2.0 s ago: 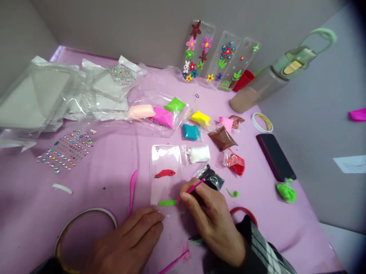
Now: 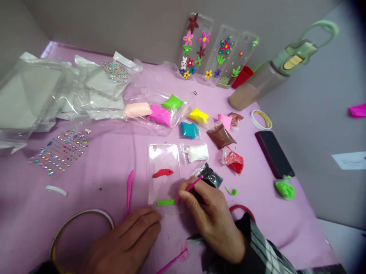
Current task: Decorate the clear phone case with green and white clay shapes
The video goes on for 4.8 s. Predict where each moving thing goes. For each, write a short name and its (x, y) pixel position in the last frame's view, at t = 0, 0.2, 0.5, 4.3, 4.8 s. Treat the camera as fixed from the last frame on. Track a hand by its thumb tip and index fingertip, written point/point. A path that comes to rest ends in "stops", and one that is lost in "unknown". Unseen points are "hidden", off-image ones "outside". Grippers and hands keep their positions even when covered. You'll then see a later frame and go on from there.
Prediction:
left hand: (138, 249)/(159, 229) (141, 255)/(158, 229) (145, 253)/(160, 227) unknown
right hand: (182, 190)/(182, 204) (176, 192)/(175, 203) (184, 185)/(184, 199) (248, 183)/(247, 199) (199, 157)/(190, 148)

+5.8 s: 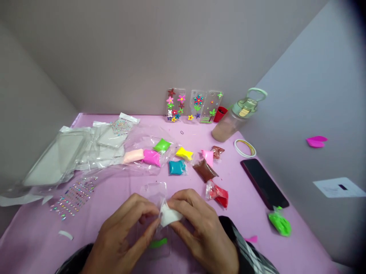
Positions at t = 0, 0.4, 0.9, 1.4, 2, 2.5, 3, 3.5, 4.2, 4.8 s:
bag of white clay: (169, 215) (167, 216) (167, 216) (168, 217) (168, 211) (165, 209) (169, 213) (176, 203) (171, 220) (168, 227)
left hand: (155, 218)/(159, 221) (152, 214)/(149, 225) (152, 212)/(152, 223) (152, 207)/(155, 223) (165, 228)/(161, 239) (168, 232)/(162, 245) (153, 219)/(158, 224) (155, 225)/(168, 214) (154, 220)/(160, 211) (153, 223)/(160, 220)
right hand: (170, 218)/(163, 209) (166, 224)/(163, 207) (165, 221)/(164, 207) (164, 225)/(165, 207) (164, 223)/(172, 235) (171, 224)/(172, 236) (176, 227)/(176, 233) (176, 222)/(174, 232) (165, 233)/(164, 206) (160, 232)/(160, 224)

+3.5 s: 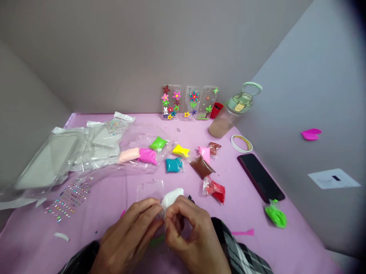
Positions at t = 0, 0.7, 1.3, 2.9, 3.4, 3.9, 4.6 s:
bag of white clay: (170, 200) (165, 217) (163, 224) (166, 218) (159, 225) (169, 213) (172, 210)
small piece of white clay: hidden hidden hidden (124, 197) hidden hidden (123, 216)
left hand: (150, 223)/(163, 211) (149, 218)/(155, 209) (149, 221)/(156, 218) (121, 198)/(123, 191) (140, 217)/(141, 217) (127, 218)/(140, 209) (146, 225)/(136, 210)
right hand: (171, 219)/(169, 229) (160, 230)/(159, 204) (155, 230)/(155, 222) (158, 228)/(165, 214) (153, 235)/(160, 219) (166, 220)/(170, 206) (170, 216)/(173, 202)

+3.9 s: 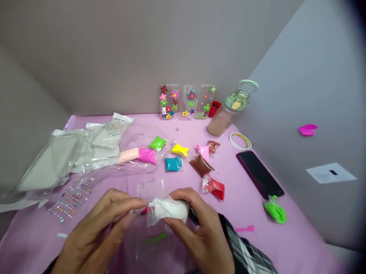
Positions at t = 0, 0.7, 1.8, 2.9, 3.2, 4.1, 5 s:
bag of white clay: (169, 210) (171, 207) (168, 223) (164, 238) (168, 237) (166, 232) (182, 185)
small piece of white clay: hidden (123, 214) hidden hidden hidden hidden (147, 231)
left hand: (127, 215)/(140, 207) (146, 223)/(136, 208) (143, 221)/(141, 242) (156, 221)/(156, 235) (159, 223)/(158, 236) (154, 218)/(154, 232) (149, 228)/(148, 230)
right hand: (165, 217)/(169, 203) (170, 213)/(172, 200) (150, 239)/(158, 230) (163, 219)/(160, 231) (169, 217)/(165, 231) (167, 213)/(164, 222) (140, 256)/(148, 212)

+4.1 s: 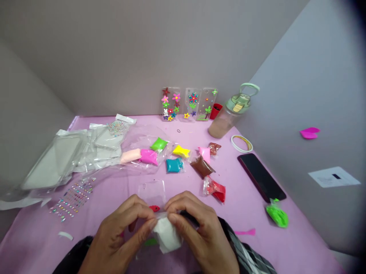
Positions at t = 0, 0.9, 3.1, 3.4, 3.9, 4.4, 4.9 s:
bag of white clay: (167, 233) (184, 186) stops
small piece of white clay: hidden (149, 231) (159, 239) (156, 242) (159, 242) (160, 239) (156, 241)
left hand: (155, 218)/(155, 232) (151, 228)/(149, 230) (151, 239)/(156, 244) (153, 239)/(155, 247) (149, 243)/(154, 247) unknown
right hand: (169, 213)/(166, 222) (142, 256)/(149, 213) (155, 248)/(156, 237) (156, 243)/(154, 248) (154, 245)/(154, 246) (155, 240)/(155, 248) (156, 239)/(155, 250)

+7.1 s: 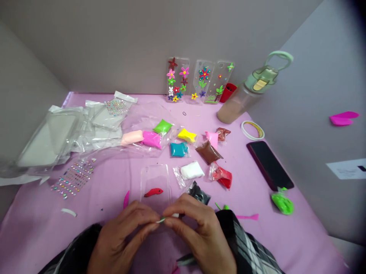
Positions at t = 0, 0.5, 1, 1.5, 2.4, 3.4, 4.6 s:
small piece of white clay: (162, 220) (162, 218) (157, 220) (144, 224) (153, 221) (160, 220) (160, 225)
left hand: (156, 222)/(161, 229) (152, 216)/(157, 225) (158, 223)/(160, 215) (152, 222)/(155, 228) (154, 221)/(157, 224) (153, 220)/(157, 220) (155, 228)/(160, 226)
right hand: (163, 219)/(160, 223) (165, 216)/(162, 224) (162, 219)/(162, 227) (159, 237)/(164, 244) (161, 222)/(166, 223) (161, 221)/(161, 228) (160, 220)/(161, 234)

